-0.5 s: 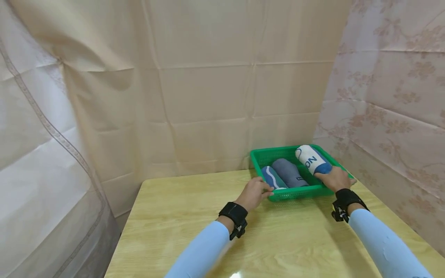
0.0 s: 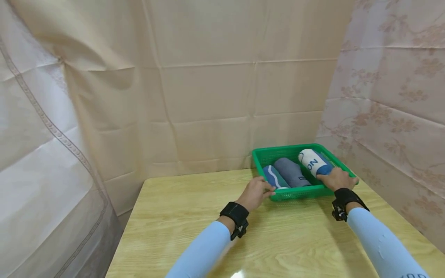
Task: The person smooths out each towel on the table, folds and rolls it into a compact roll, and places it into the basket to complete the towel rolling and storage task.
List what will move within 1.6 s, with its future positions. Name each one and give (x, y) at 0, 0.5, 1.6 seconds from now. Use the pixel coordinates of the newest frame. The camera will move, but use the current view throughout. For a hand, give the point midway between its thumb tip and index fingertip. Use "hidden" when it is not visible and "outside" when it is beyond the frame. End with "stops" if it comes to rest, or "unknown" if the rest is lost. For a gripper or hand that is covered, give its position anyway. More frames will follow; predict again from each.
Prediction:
rolled white and blue towel with lettering: (315, 163) (312, 166) (308, 169)

